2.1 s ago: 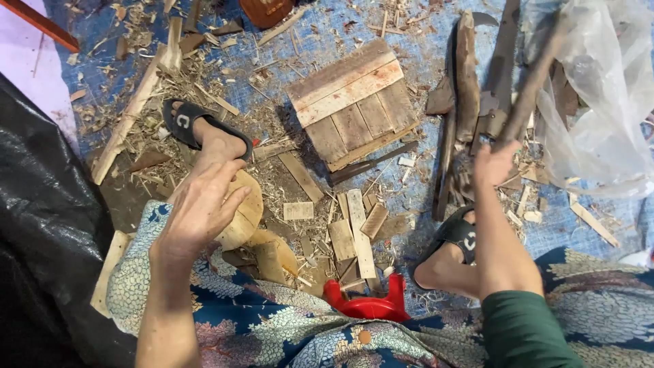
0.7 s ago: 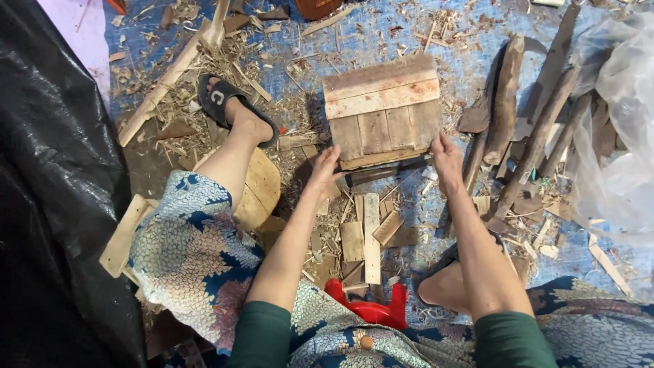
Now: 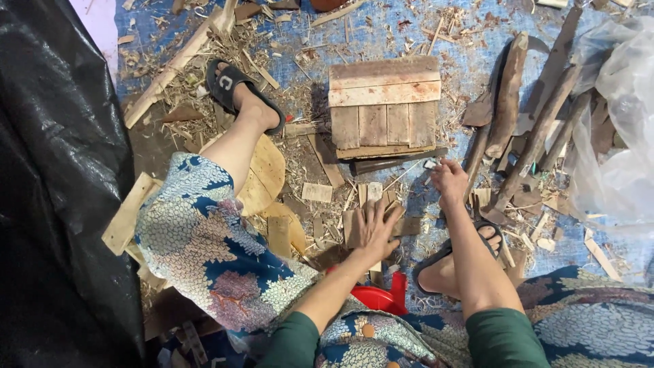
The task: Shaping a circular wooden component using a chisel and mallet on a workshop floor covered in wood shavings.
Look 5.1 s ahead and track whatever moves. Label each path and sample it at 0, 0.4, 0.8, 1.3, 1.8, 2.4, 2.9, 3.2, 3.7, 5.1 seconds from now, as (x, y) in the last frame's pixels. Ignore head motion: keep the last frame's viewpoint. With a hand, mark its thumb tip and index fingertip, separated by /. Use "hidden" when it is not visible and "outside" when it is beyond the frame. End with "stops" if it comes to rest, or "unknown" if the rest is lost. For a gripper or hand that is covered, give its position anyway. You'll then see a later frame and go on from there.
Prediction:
thick wooden club mallet: (507, 96) (507, 96) (507, 96) (507, 96) (507, 96) (504, 95) (507, 84) (516, 99) (540, 96) (500, 105)
wooden-handled chisel: (393, 162) (393, 162) (395, 170) (400, 189) (376, 190) (364, 181) stops
pale flat wooden slat: (375, 225) (365, 210) (325, 206) (316, 204) (322, 201) stops
left hand: (400, 240)/(399, 208) (367, 236)/(373, 201) (339, 223)/(336, 196) (332, 208)/(313, 188) (331, 188)/(326, 185) (344, 197)/(334, 187) (346, 199)/(334, 183) stops
right hand: (445, 164)/(443, 159) (425, 172)/(421, 165) (390, 186)/(384, 163) (397, 195)/(394, 186) (378, 195)/(373, 187) (467, 148)/(485, 136) (482, 135)/(510, 130) (513, 130)/(501, 132) (530, 121)/(528, 130) (452, 165)/(476, 156)

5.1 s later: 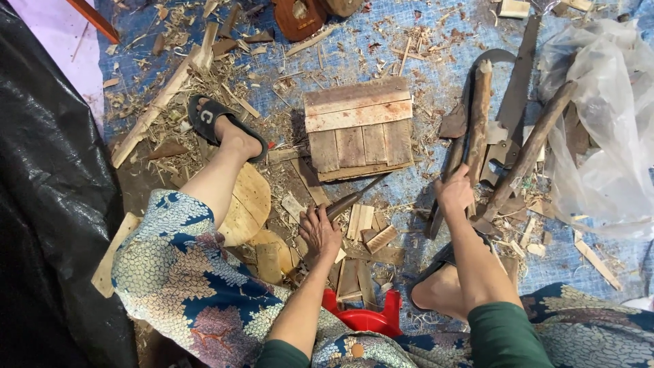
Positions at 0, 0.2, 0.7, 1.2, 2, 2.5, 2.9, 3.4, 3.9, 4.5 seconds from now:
wooden-handled chisel: (350, 199) (350, 200) (352, 197) (353, 198) (357, 198) (345, 194) (343, 196) (309, 212) (221, 187) (238, 183)
pale flat wooden slat: (312, 226) (312, 226) (312, 226) (312, 226) (312, 226) (312, 226) (312, 226) (312, 226) (312, 226) (340, 146)
left hand: (336, 223)/(323, 205) (335, 223)/(323, 205) (335, 223)/(323, 205) (334, 214)/(330, 208) (352, 218)/(343, 209) (348, 201)/(338, 193) (352, 202)/(340, 189) (280, 176)/(289, 182) (239, 169)/(225, 175) (249, 165)/(245, 172)
right hand: (440, 182)/(462, 171) (443, 177)/(458, 177) (440, 181)/(452, 181) (436, 180)/(450, 181) (439, 175)/(452, 182) (431, 183)/(456, 175) (439, 177)/(457, 165) (413, 146)/(415, 148) (321, 252)/(331, 232) (361, 175)/(361, 177)

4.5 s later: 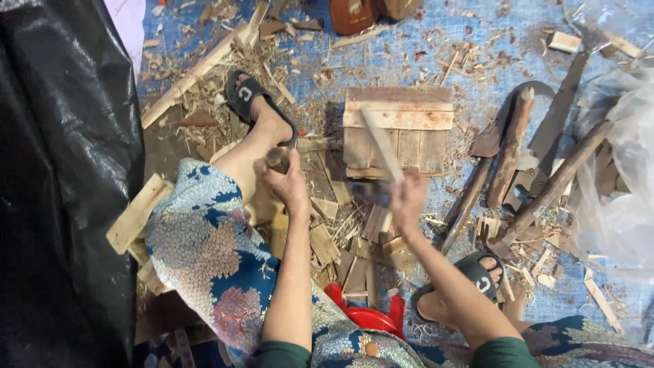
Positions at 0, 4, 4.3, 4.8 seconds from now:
wooden-handled chisel: (278, 162) (104, 124) (89, 163) (153, 168)
pale flat wooden slat: (381, 145) (112, 106) (107, 156) (178, 171)
left hand: (293, 147)/(287, 152) (129, 115)/(122, 117) (112, 149)/(105, 156) (176, 160)/(173, 170)

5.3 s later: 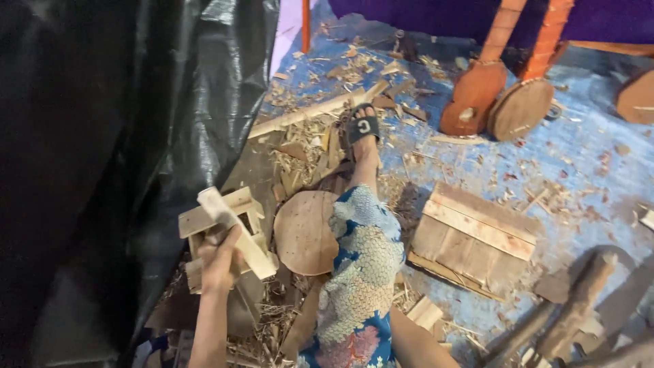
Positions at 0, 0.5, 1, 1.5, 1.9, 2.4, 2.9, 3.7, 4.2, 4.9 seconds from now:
wooden-handled chisel: (217, 235) (199, 230) (247, 197) (304, 157) (294, 184) (476, 251) outside (590, 348) (564, 326) (573, 309)
round wooden disc: (310, 232) (380, 268) (488, 258) (495, 260) (495, 260) (495, 260) (476, 253) (442, 238) stops
pale flat wooden slat: (237, 233) (220, 217) (261, 182) (318, 148) (316, 192) hidden hidden hidden hidden hidden
left hand: (239, 220)/(222, 232) (219, 217)/(215, 220) (267, 185)/(257, 187) (325, 157)/(314, 152) (309, 187)/(303, 184) (497, 245)/(506, 247) (443, 237)/(434, 228) (404, 230)/(398, 225) stops
right hand: (362, 257)/(360, 255) (393, 281)/(395, 292) (478, 296)/(473, 297) (483, 314)/(481, 315) (500, 324)/(497, 326) (510, 299)/(549, 280) (615, 333)/(619, 346) (574, 320)/(582, 328) (543, 306)/(552, 311) (543, 296)/(545, 306)

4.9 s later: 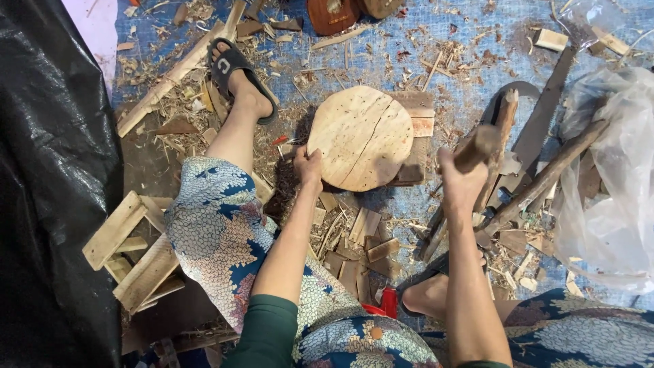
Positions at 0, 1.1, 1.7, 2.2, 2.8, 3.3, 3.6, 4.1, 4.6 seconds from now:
wooden-handled chisel: (472, 151) (424, 145) (402, 184) (315, 156) (257, 155) (271, 143) (269, 136) (276, 133) (269, 137)
long-handled curved billhook: (460, 174) (460, 174) (460, 174) (460, 174) (435, 155) (487, 113) (473, 128) (427, 178) (423, 179)
left hand: (318, 150)/(313, 147) (376, 152)/(367, 127) (394, 175)/(386, 145) (334, 161)/(320, 146) (276, 140)/(261, 139) (282, 131)/(267, 134) (279, 127)/(266, 128) (291, 127)/(278, 121) (285, 128)/(272, 122)
right hand: (445, 151)/(449, 161) (410, 158)/(409, 160) (385, 189)/(400, 180) (431, 205)/(460, 197) (416, 192)/(420, 197) (426, 162)/(430, 172) (440, 167)/(444, 175) (416, 199)/(426, 193) (494, 173)/(490, 170)

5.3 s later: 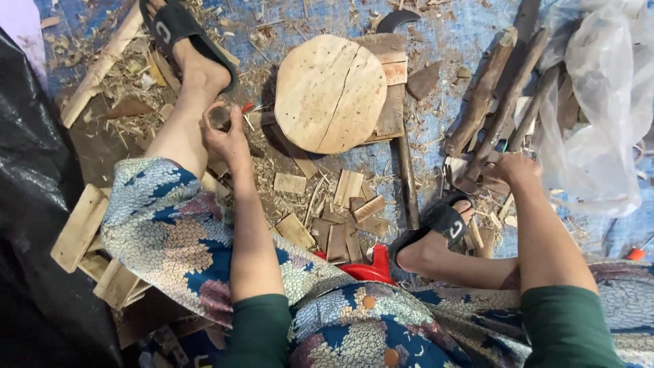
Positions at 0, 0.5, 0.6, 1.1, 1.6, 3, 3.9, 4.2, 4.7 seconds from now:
long wooden-handled hammer: (508, 106) (508, 106) (508, 106) (508, 106) (482, 98) (416, 77) stops
wooden-handled chisel: (220, 118) (220, 119) (220, 116) (221, 111) (213, 107) (267, 117) (260, 107) stops
round wooden disc: (330, 94) (330, 94) (330, 94) (330, 94) (330, 94) (330, 94) (330, 94) (324, 78) (329, 77)
small piece of sandpaper: hidden hidden hidden hidden hidden (487, 69) (413, 98) (394, 84) (426, 34)
left hand: (237, 110)/(225, 105) (239, 105)/(225, 102) (238, 105)/(225, 102) (243, 100)/(225, 96) (227, 91)/(209, 89) (284, 118)/(273, 99) (282, 114)/(279, 115) (303, 102)/(296, 103) (309, 130)/(294, 111)
right hand: (485, 173)/(506, 170) (364, 216)/(349, 201) (360, 211)/(356, 197) (376, 155)/(385, 143) (450, 160)/(465, 162) (500, 76)/(510, 66) (419, 94)/(423, 89) (383, 102)/(396, 79) (433, 38)/(428, 14)

